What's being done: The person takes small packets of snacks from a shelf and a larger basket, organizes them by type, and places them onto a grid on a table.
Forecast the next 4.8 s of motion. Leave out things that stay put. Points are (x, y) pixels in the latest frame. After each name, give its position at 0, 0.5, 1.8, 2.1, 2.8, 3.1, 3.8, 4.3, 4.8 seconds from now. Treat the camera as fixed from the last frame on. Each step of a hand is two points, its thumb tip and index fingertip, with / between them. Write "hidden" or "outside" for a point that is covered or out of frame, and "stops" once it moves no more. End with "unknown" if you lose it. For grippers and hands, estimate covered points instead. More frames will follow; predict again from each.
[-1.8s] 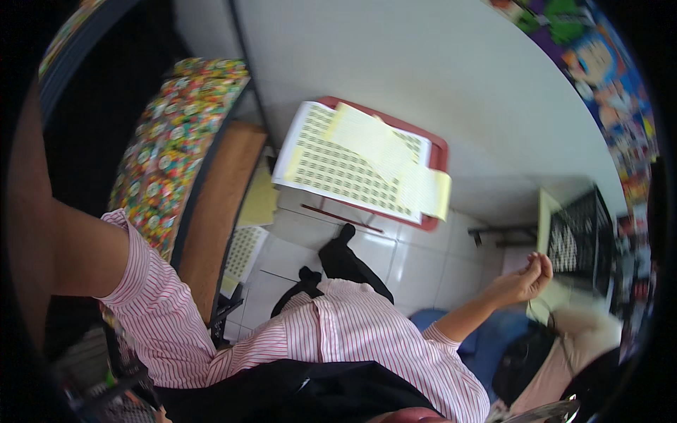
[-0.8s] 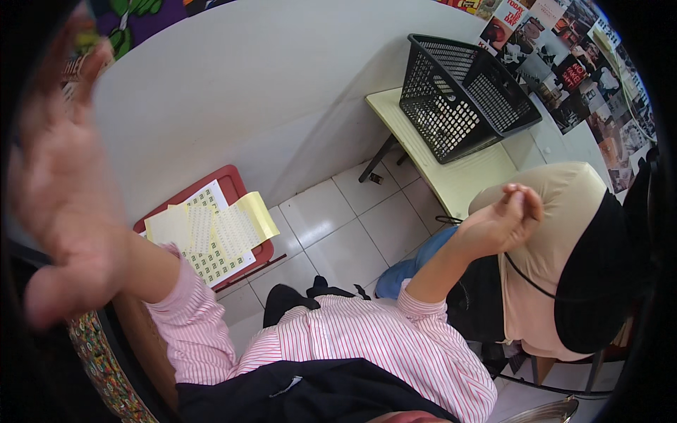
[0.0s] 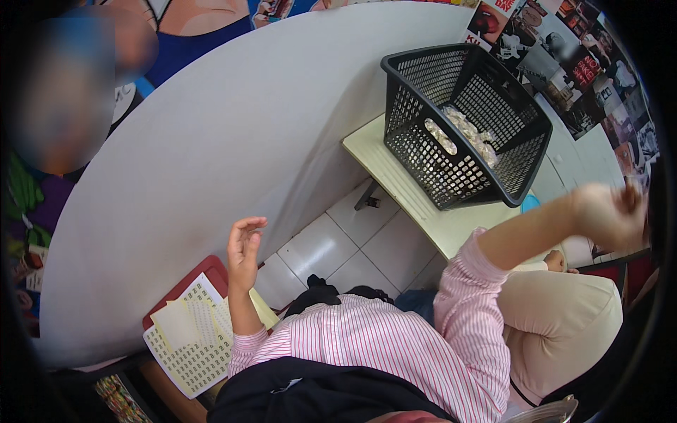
left hand: (257, 232)/(257, 220) (278, 197)/(277, 191) (329, 155)/(319, 145) (335, 149)/(327, 141) (341, 145)/(333, 137) (339, 147)/(331, 139) (337, 150)/(330, 142) (339, 151)/(331, 143) (350, 139)/(345, 128)
right hand: (635, 199)/(642, 196) (507, 65)/(507, 60) (444, 131)/(451, 126) (440, 122)/(441, 116) (440, 123)/(442, 123) (437, 127)/(439, 128) (438, 119)/(442, 121) (438, 113)/(441, 116) (446, 59)/(443, 61)

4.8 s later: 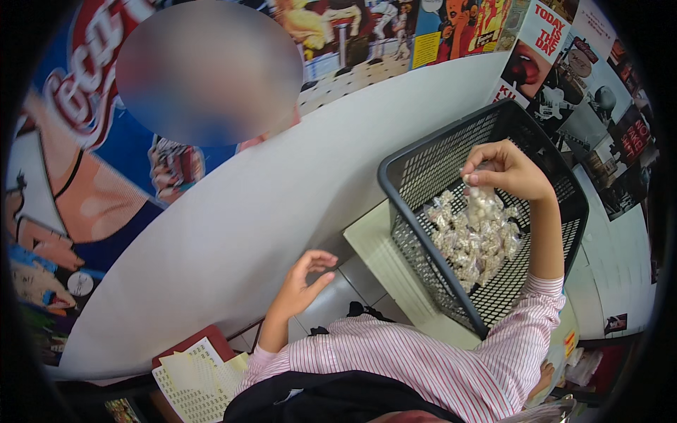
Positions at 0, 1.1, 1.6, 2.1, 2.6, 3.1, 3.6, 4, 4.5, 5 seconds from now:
small clear packet of white snack balls: (481, 197) (210, 324) (231, 321) (242, 322) (248, 326) (255, 325) (261, 307) (265, 307) (273, 303) (278, 316)
left hand: (333, 275)/(331, 257) (221, 329)/(207, 312) (251, 324)/(220, 303) (263, 330)/(231, 305) (267, 335)/(239, 310) (265, 328)/(239, 308) (262, 315)/(267, 311) (272, 310)/(272, 312) (285, 311)/(262, 299) (299, 316)/(272, 298)
right hand: (470, 179)/(466, 178) (206, 318)/(205, 311) (242, 316)/(238, 312) (254, 308)/(250, 305) (261, 317)/(258, 318) (265, 319)/(266, 319) (266, 321)/(270, 316) (277, 311)/(280, 308) (282, 306)/(285, 303) (285, 310)/(290, 310)

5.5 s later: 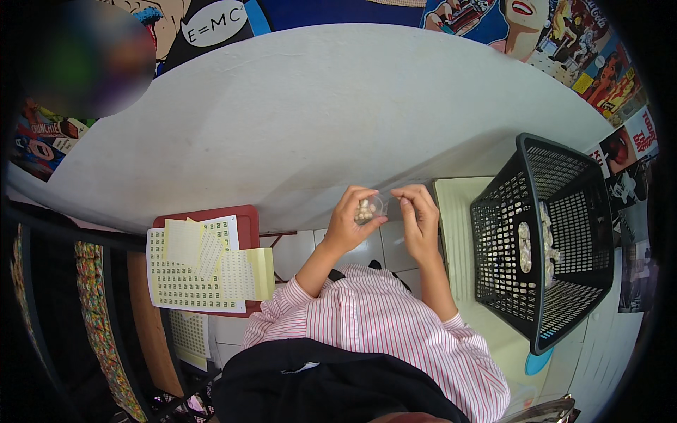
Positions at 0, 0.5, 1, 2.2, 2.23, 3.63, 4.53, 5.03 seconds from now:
small clear packet of white snack balls: (368, 208) (369, 207) (392, 203) (397, 213) (398, 214) (406, 221) (400, 208) (415, 195)
left hand: (386, 219)/(376, 192) (387, 219)/(374, 188) (397, 217)/(393, 183) (387, 200)/(386, 199) (388, 200)/(387, 200) (395, 209)/(391, 208) (415, 222)/(415, 206) (430, 215)/(430, 192)
right hand: (401, 200)/(396, 194) (396, 203)/(403, 186) (432, 217)/(440, 203) (415, 204)/(415, 203) (415, 204)/(416, 203) (422, 220)/(427, 220) (544, 184)/(548, 156) (575, 218)/(583, 190)

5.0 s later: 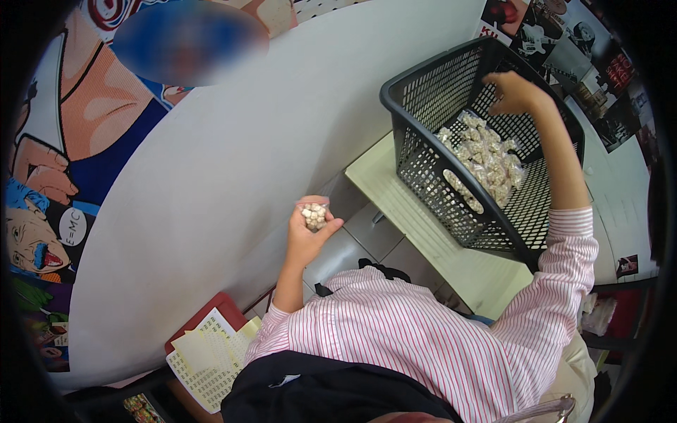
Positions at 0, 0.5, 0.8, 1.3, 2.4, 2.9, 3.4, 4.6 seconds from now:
small clear packet of white snack balls: (313, 214) (312, 201) (324, 194) hidden (299, 208) (301, 209) (293, 224) (254, 298)
bunch of clear snack packets: hidden hidden hidden hidden (463, 188) (455, 192) (471, 153) (540, 102)
left hand: (339, 221)/(326, 200) (336, 204)/(321, 188) (341, 195)/(331, 181) unknown
right hand: (497, 112)/(488, 78) (466, 174)/(468, 138) (456, 184)/(458, 149) (461, 200)/(457, 161) (469, 213)/(456, 176) (464, 212)/(454, 184) (475, 166)/(474, 144) (553, 85)/(547, 76)

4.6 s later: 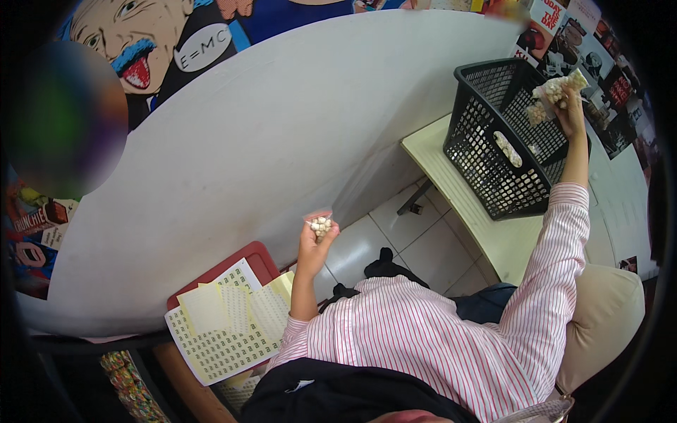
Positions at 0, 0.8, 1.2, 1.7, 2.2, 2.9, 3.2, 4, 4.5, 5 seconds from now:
small clear packet of white snack balls: (319, 223) (311, 279) (277, 324) (217, 362) (212, 368) (215, 353) (219, 354) (216, 357) (220, 362) (215, 357)
bunch of clear snack packets: (555, 95) (541, 62) (494, 75) (241, 321) (230, 342) stops
curled yellow sheet of small white labels: (273, 302) (273, 302) (273, 302) (273, 302) (273, 302) (273, 302) (273, 302) (281, 305) (288, 298) (284, 299)
left hand: (335, 227)/(328, 216) (330, 272)/(321, 262) (295, 315)/(288, 305) (226, 360)/(222, 353) (219, 366)/(216, 360) (221, 350)/(221, 342) (224, 351)/(224, 344) (224, 356)/(217, 347) (219, 357)/(217, 349) (217, 354)/(215, 346)
right hand: (564, 87)/(561, 82) (550, 57)/(544, 52) (507, 67)/(493, 56) (253, 301)/(253, 290) (239, 331)/(242, 302) (302, 318)/(299, 311) (319, 308)/(318, 297) (299, 294)/(297, 280) (301, 288)/(300, 277) (300, 282)/(301, 274)

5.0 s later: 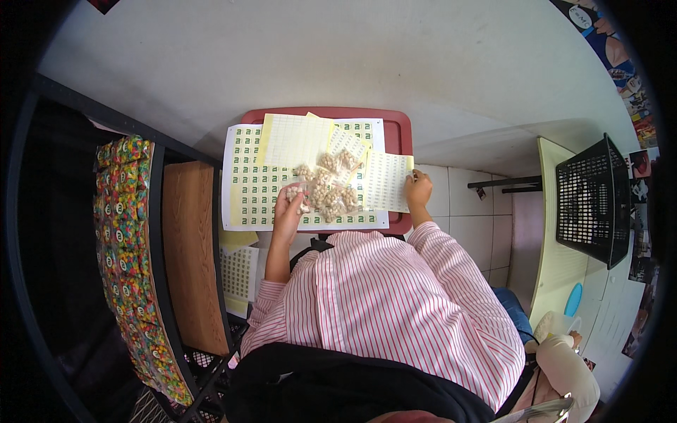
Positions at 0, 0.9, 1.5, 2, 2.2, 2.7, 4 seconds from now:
small clear packet of white snack balls: (296, 195) (294, 193) (303, 196) (298, 200) (299, 204) (315, 211) (254, 195)
left hand: (300, 193)/(300, 184) (295, 194)/(297, 182) (310, 201)/(308, 187) (307, 206)/(305, 193) (307, 209)/(304, 196) (312, 207)/(318, 202) (316, 182)/(308, 168)
right hand: (411, 177)/(415, 171) (409, 173)/(411, 171) (321, 185)/(319, 186) (309, 195)/(309, 194) (308, 200)/(309, 197) (324, 206)/(330, 197) (370, 155)/(364, 158)

